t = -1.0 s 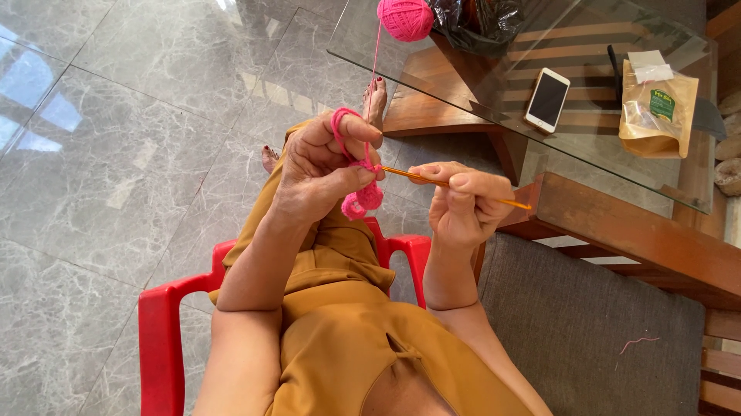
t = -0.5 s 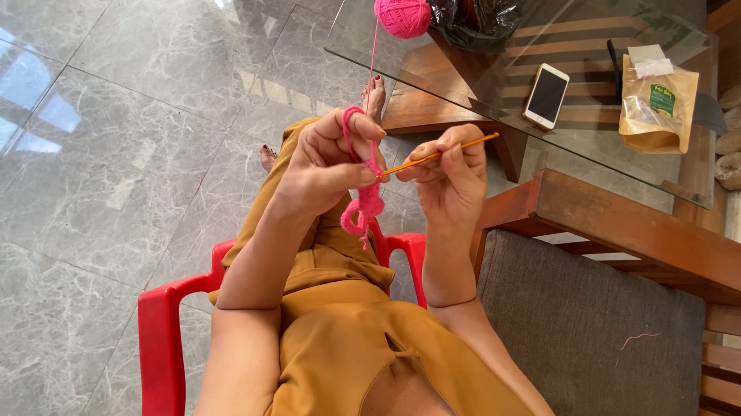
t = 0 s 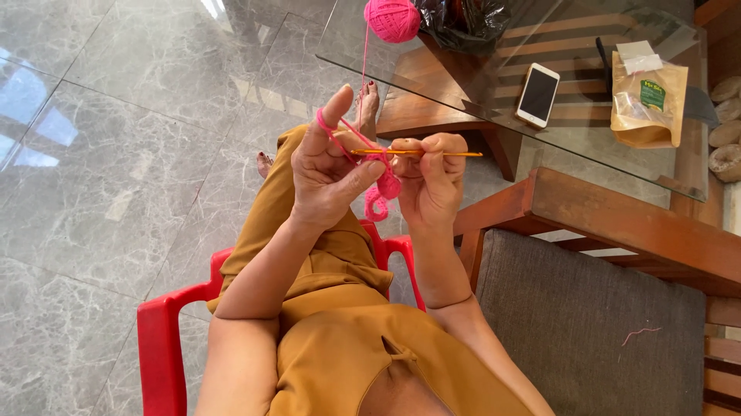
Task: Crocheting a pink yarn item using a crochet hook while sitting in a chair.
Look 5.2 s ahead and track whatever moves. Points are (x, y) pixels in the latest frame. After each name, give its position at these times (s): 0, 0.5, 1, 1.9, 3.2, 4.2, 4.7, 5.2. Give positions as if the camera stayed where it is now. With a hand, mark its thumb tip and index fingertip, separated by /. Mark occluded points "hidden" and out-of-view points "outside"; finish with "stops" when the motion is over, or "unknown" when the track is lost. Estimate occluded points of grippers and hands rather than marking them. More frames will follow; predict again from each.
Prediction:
orange crochet hook: (417, 153) (404, 174) (412, 165) (425, 161) (449, 174) (404, 173) (439, 186) (444, 162)
pink crochet piece: (383, 187) (387, 184) (388, 188) (390, 188) (372, 197) (372, 171) (360, 190) (369, 197)
left hand: (381, 168)/(346, 94) (397, 178)/(341, 107) (389, 180)/(347, 110) (393, 178)/(341, 99) (373, 187)/(368, 133) (381, 169)/(347, 111) (367, 176)/(356, 128) (369, 177)/(372, 163)
right hand: (432, 155)/(430, 149) (398, 185)/(401, 188) (421, 174)/(429, 173) (441, 165)/(442, 158) (462, 178)/(464, 170) (412, 188)/(406, 185) (440, 191)/(442, 189) (450, 162)/(451, 156)

